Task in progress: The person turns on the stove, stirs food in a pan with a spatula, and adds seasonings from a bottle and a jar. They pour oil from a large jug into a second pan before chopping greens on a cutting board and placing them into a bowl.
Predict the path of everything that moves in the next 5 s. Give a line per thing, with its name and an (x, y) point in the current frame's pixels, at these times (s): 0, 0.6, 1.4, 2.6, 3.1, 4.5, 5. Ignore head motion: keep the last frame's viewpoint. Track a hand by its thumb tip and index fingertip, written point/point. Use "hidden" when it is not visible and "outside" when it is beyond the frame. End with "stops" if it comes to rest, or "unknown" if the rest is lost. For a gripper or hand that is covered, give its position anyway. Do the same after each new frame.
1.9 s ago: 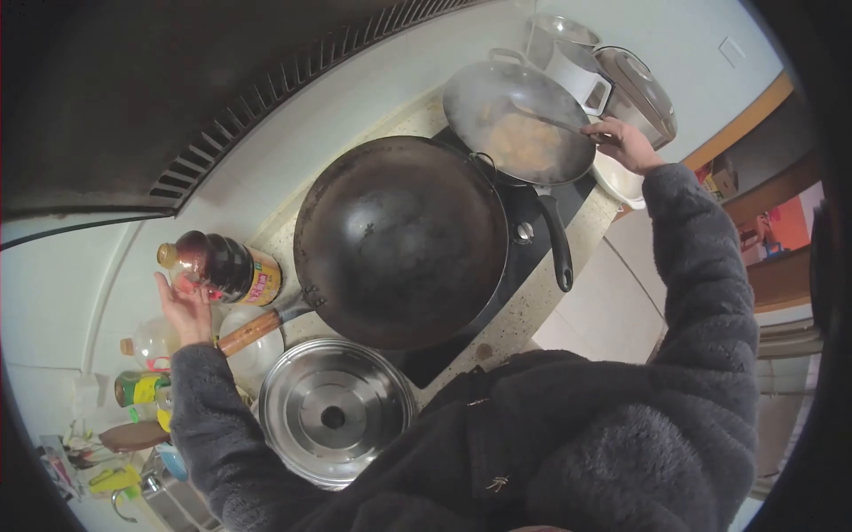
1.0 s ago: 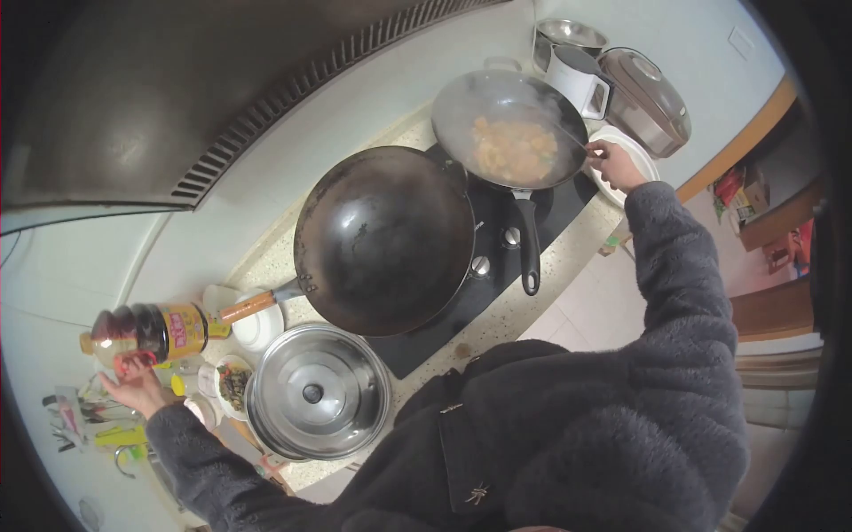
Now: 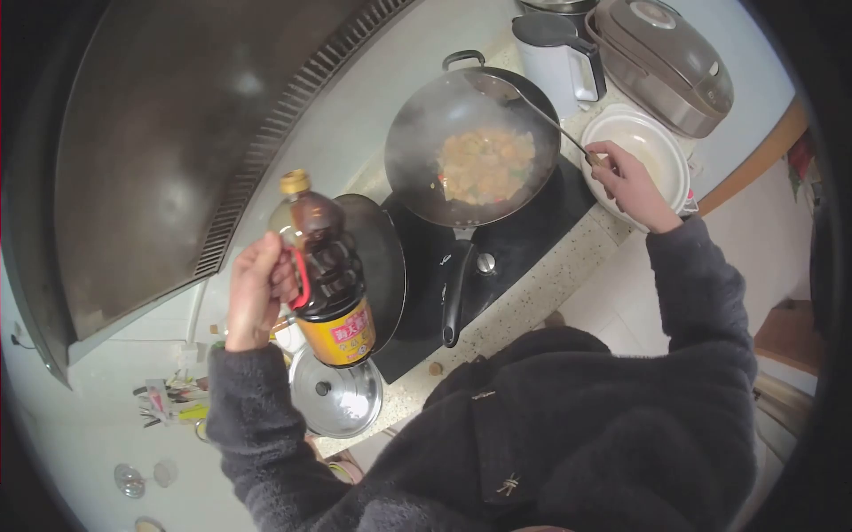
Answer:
dark soy sauce bottle with red handle: (326, 277) (357, 247) (356, 218) (209, 332) (215, 378) (240, 350) (240, 350)
metal spatula with wooden handle: (556, 129) (570, 135) (580, 139) (517, 179) hidden (439, 231) (462, 188)
left hand: (273, 232)/(279, 260) (361, 174)/(339, 200) (377, 148)/(348, 167) (147, 344)/(171, 360) (192, 395)/(202, 392) (266, 320)/(275, 323) (258, 314)/(270, 324)
right hand: (598, 164)/(588, 154) (617, 182)/(606, 167) (621, 187)/(610, 173) (562, 208)/(549, 186) (552, 237)/(553, 216) (413, 216)/(442, 234) (442, 174)/(466, 161)

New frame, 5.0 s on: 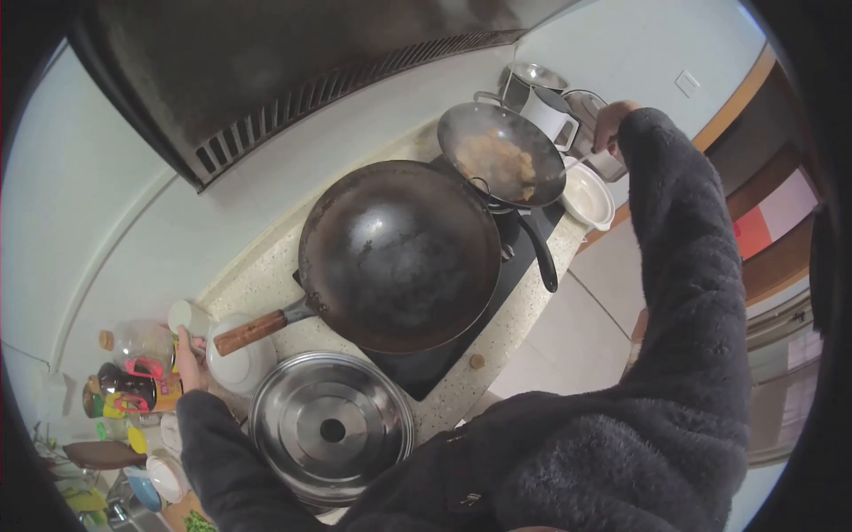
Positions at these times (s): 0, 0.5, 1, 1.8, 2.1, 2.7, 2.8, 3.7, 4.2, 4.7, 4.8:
metal spatula with wooden handle: (572, 164) (542, 135) (536, 190) (563, 187) (563, 187) (563, 187) (563, 187) (563, 187) (563, 187) (528, 192) (538, 186)
white seasoning jar with flip lid: (190, 321) (186, 310) (143, 393) (589, 244) (592, 218) (582, 186) (579, 183) (580, 182) (582, 193) (179, 440) (170, 433)
small white seasoning spoon: hidden hidden hidden hidden hidden (589, 169) (586, 162) (561, 126) hidden hidden hidden
left hand: (179, 326)/(199, 345) (168, 322)/(184, 338) (117, 422)/(133, 412) (585, 265)/(585, 279) (588, 233)/(590, 251) (574, 192)/(580, 209) (572, 189)/(577, 205) (572, 188)/(577, 206) (569, 204)/(574, 222) (190, 456)/(220, 456) (171, 445)/(196, 448)
right hand: (590, 147)/(593, 146) (566, 143)/(567, 140) (556, 217)/(550, 194) (573, 241)/(595, 237) (578, 210)/(592, 214) (590, 157)/(600, 168) (590, 151)/(599, 162) (568, 119)/(580, 126) (600, 158)/(599, 164) (562, 206)/(553, 194) (563, 188)/(557, 175)

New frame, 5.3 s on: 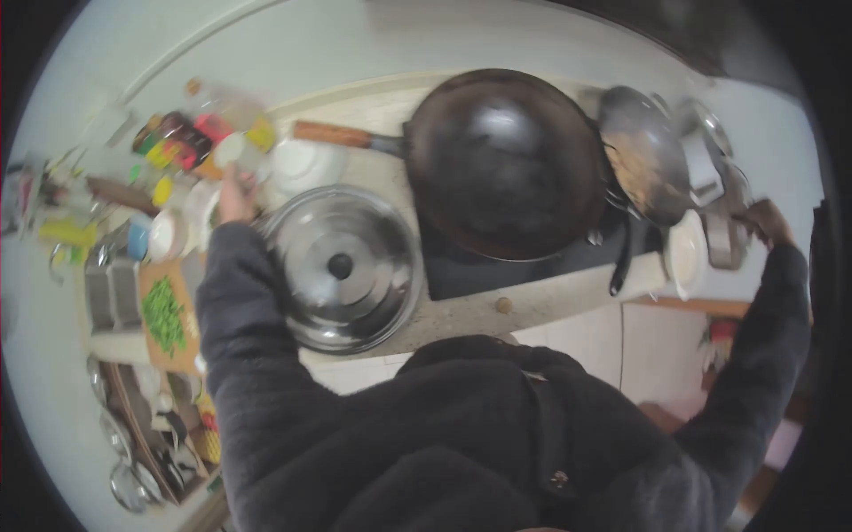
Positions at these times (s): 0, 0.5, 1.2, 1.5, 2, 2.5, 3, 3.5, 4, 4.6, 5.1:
metal spatula with wooden handle: (726, 219) (711, 191) (702, 169) (700, 163) (686, 174) (669, 211) stops
large black wok with wooden handle: (505, 164) (505, 164) (505, 164) (504, 163) (525, 166) (513, 160) (503, 152) stops
large clear plastic oil jug: hidden hidden hidden hidden (616, 287) (616, 287) (616, 287) (617, 283) (626, 283) (652, 313) (693, 316)
red oil jug cap: hidden hidden hidden hidden hidden (660, 286) (660, 286) hidden hidden (691, 314) (776, 290)
left hand: (231, 163)/(240, 168) (239, 163)/(246, 169) (259, 148)/(262, 155) (322, 111)/(325, 125) (321, 171)/(312, 178) (325, 191)/(307, 193) (370, 313)/(336, 330) (590, 348)/(595, 367) (651, 316)/(664, 333) (621, 345)/(610, 338) (670, 389)/(677, 343)
right hand: (748, 222)/(757, 232) (719, 195)/(722, 200) (719, 211)/(720, 216) (720, 193)/(716, 190) (694, 218)/(695, 189) (672, 311)/(674, 312) (660, 301)/(659, 300) (650, 285)/(654, 278) (660, 291)/(662, 290) (692, 311)/(691, 306) (786, 293)/(765, 275)

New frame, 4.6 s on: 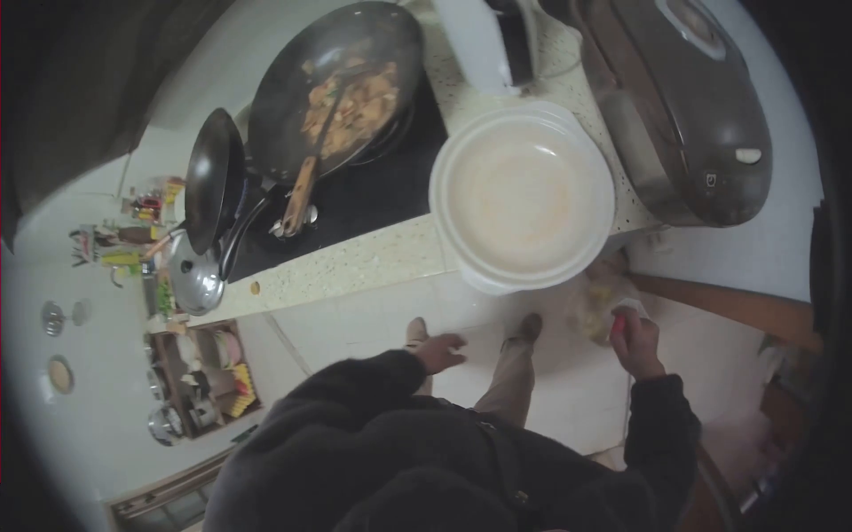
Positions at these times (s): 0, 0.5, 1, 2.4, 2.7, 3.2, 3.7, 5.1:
large clear plastic oil jug: (603, 309) (390, 348) (253, 250) (177, 231) (193, 251) (117, 218) (170, 377) hidden
red oil jug cap: (618, 325) (76, 293) (118, 248) (120, 237) (130, 237) hidden hidden hidden
left hand: (462, 355)/(457, 342) (306, 432)/(341, 374) (218, 374)/(242, 325) (145, 326)/(161, 302) (156, 350)/(181, 335) (127, 301)/(145, 263) (200, 348)/(194, 330) (355, 280)/(368, 292)
right hand: (619, 319)/(619, 307) (61, 299)/(91, 272) (112, 238)/(128, 239) (118, 227)/(132, 221) (125, 226)/(141, 221) unknown

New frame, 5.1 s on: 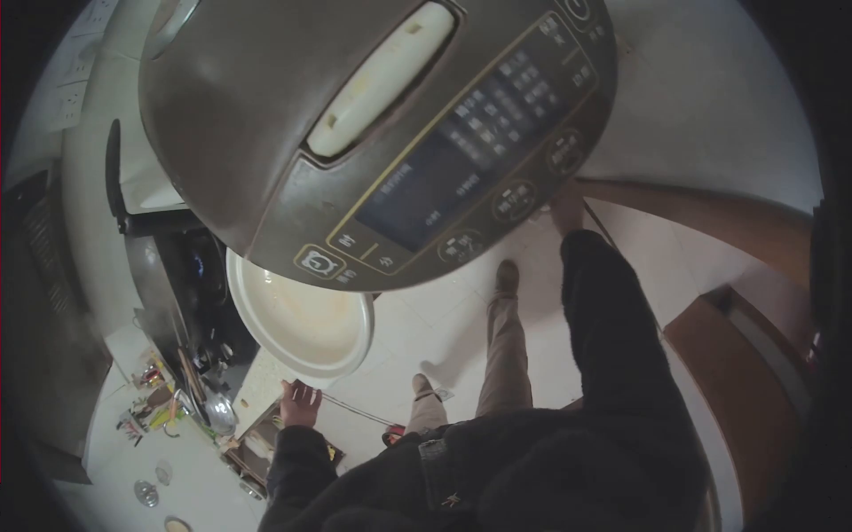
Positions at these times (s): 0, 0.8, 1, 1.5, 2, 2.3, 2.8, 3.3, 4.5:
metal spatula with wooden handle: (178, 339) (178, 339) (178, 339) (178, 339) (178, 339) (168, 335) (118, 325) (152, 374) (176, 386)
large clear plastic oil jug: hidden (529, 211) (525, 213) (535, 208) (502, 236) (481, 253) stops
left hand: (281, 380)/(298, 380) (283, 379)/(296, 379) (283, 379)/(299, 379) (280, 380)/(299, 381) (288, 404)/(298, 403) (250, 445)/(247, 440) (188, 430)/(190, 424) (161, 409)/(164, 402) (155, 411)/(157, 403)
right hand: (548, 190)/(549, 181) (527, 207)/(529, 182) (536, 216)/(541, 205) (544, 209)/(551, 191) (250, 418)/(262, 421) (190, 354)/(174, 333) (122, 332)/(126, 334) (171, 397)/(159, 380) (197, 399)/(205, 390)

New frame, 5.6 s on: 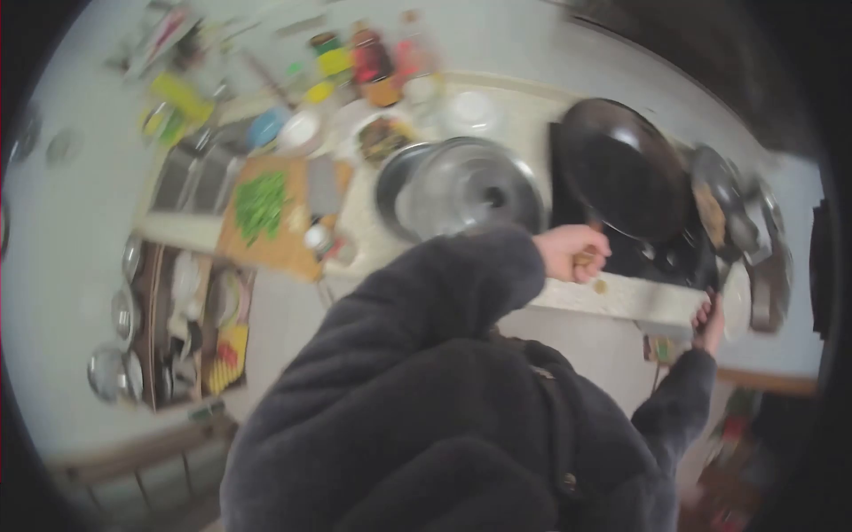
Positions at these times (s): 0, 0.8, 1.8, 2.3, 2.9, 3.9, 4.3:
metal spatula with wooden handle: (729, 266) (730, 277) (732, 278) (731, 287) (724, 281) (717, 241) (717, 221)
large black wok with wooden handle: (623, 169) (619, 154) (636, 165) (634, 176) (640, 171) (634, 172) (628, 172)
left hand: (599, 253)/(587, 246) (576, 219)/(565, 216) (587, 214)/(583, 219) (568, 216)/(567, 222) (563, 196)/(565, 206) (524, 112)/(518, 128) (477, 125)/(481, 131)
right hand: (714, 289)/(705, 284) (719, 294)/(707, 290) (717, 296)/(706, 293) (717, 303)/(706, 300) (715, 292)/(702, 291) (712, 263)/(716, 262) (609, 215)/(606, 208)

